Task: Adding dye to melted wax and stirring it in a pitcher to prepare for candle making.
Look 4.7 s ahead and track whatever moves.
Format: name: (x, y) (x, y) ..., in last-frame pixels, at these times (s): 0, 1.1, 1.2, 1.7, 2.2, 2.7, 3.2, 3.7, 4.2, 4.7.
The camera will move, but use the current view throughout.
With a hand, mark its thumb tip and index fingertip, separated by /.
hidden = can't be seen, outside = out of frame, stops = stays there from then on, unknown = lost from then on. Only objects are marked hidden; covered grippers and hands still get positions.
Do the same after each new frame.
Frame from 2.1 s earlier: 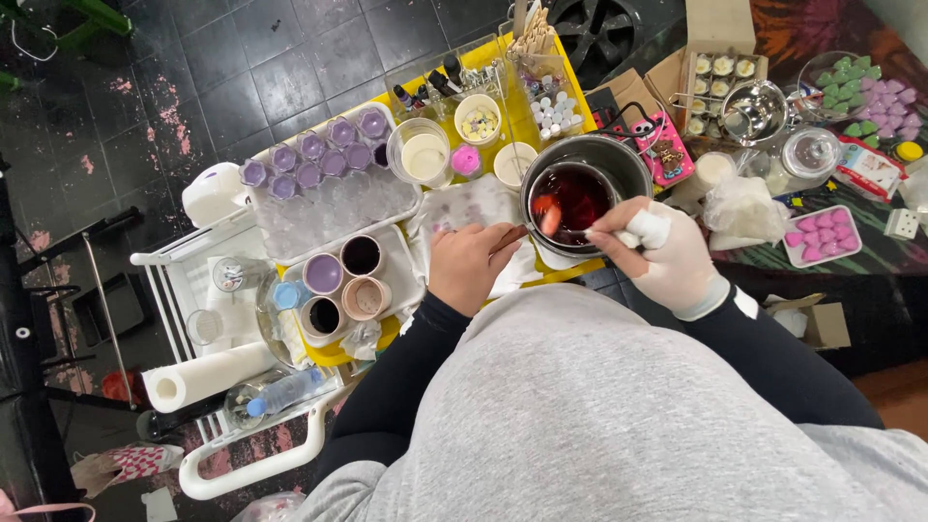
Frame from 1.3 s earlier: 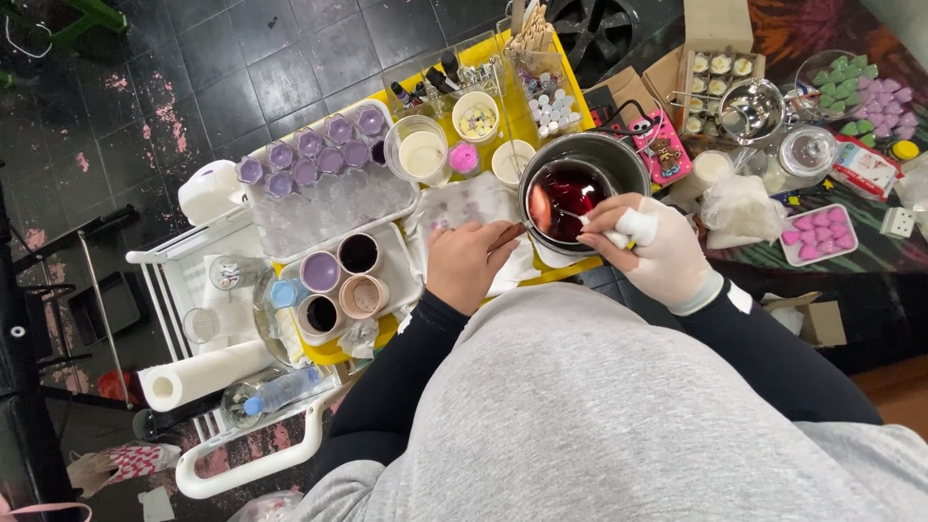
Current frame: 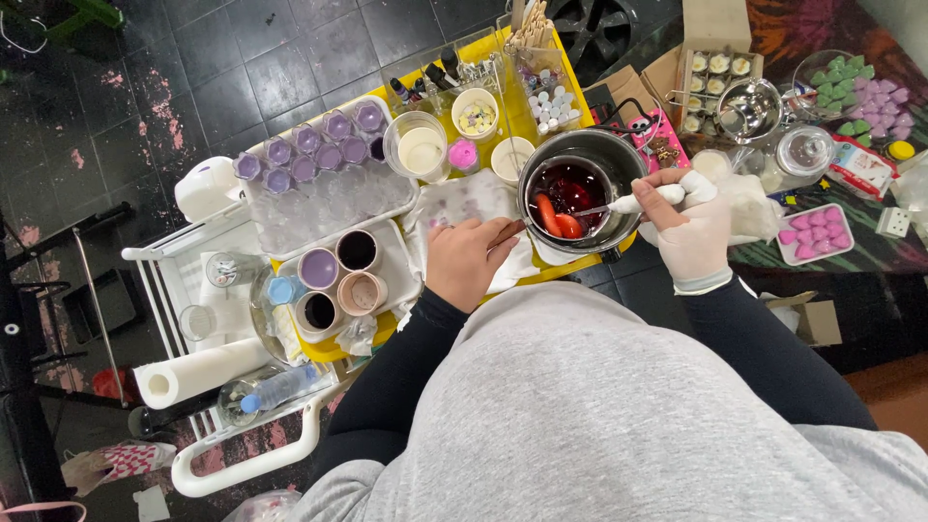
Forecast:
white-handled metal stirring spoon: (621, 206) (620, 196) (620, 201) (625, 203) (604, 219) (620, 185) (622, 195) (619, 203) (630, 214) (650, 203)
left hand: (515, 241)/(511, 228) (515, 240)/(510, 227) (515, 241)/(511, 230) (515, 242)/(511, 230) (515, 241)/(511, 230) (515, 241)/(508, 228) (514, 239)/(507, 227) (429, 212)/(405, 188) (421, 199)/(389, 185) (417, 215)/(382, 191)
right hand: (640, 187)/(644, 184) (633, 195)/(640, 188) (639, 192)/(643, 186) (648, 183)/(653, 179) (613, 231)/(623, 220) (621, 203)/(629, 192) (640, 200)/(651, 193) (630, 207)/(640, 199) (650, 217)/(658, 213) (685, 200)/(688, 196)

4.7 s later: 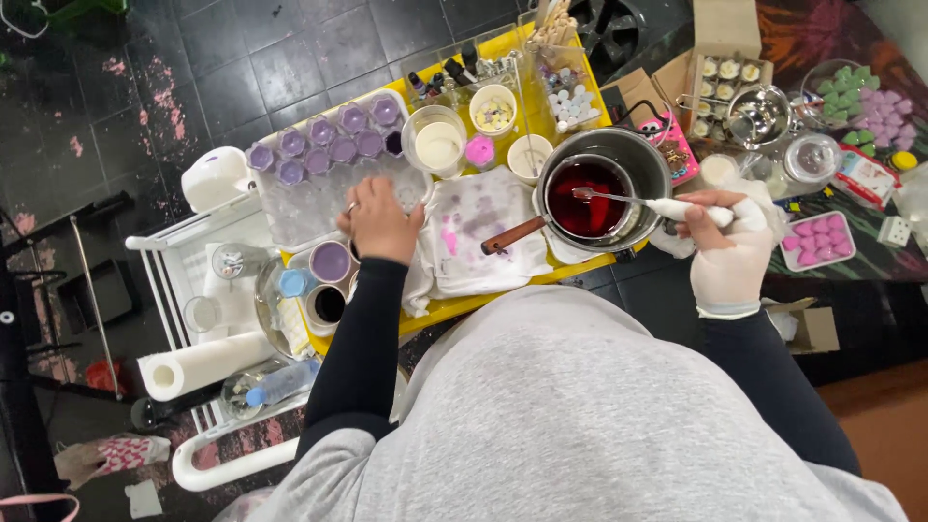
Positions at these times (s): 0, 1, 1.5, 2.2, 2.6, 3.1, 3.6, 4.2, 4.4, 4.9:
white-handled metal stirring spoon: (655, 206) (638, 194) (659, 186) (645, 226) (711, 197) (659, 200) (644, 200) (642, 199) (658, 192) (645, 213)
clear flower-shaped tealight cup: hidden (514, 215) (538, 204) (571, 207) (552, 215) (556, 233) (558, 252) (519, 211) (530, 201) (572, 207)
left hand: (422, 212)/(388, 187) (522, 233)/(494, 197) (543, 226)/(536, 186) (574, 229)/(558, 187) (557, 237)/(539, 195) (565, 259)/(542, 214) (558, 276)/(551, 226) (526, 233)/(510, 193) (528, 225)/(522, 181) (574, 228)/(560, 189)
right hand: (691, 205)/(694, 201) (674, 185)/(681, 174) (701, 175)/(709, 165) (669, 250)/(682, 244) (765, 202)/(789, 202) (688, 198)/(702, 188) (671, 206)/(682, 193) (679, 189)/(688, 179) (699, 184)/(708, 174) (674, 221)/(688, 214)

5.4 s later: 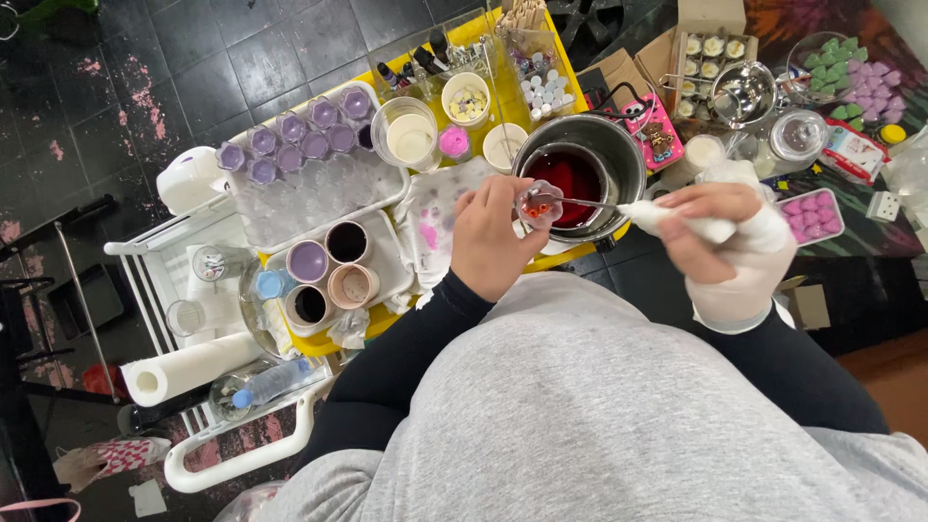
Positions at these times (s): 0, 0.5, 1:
white-handled metal stirring spoon: (631, 212) (633, 183) (619, 183)
clear flower-shaped tealight cup: (539, 204) (529, 216) (523, 217)
left hand: (543, 224)/(527, 185) (538, 229)/(517, 197) (533, 239)/(512, 202)
right hand: (667, 222)/(688, 215) (665, 176)/(680, 163) (652, 169)/(660, 159)

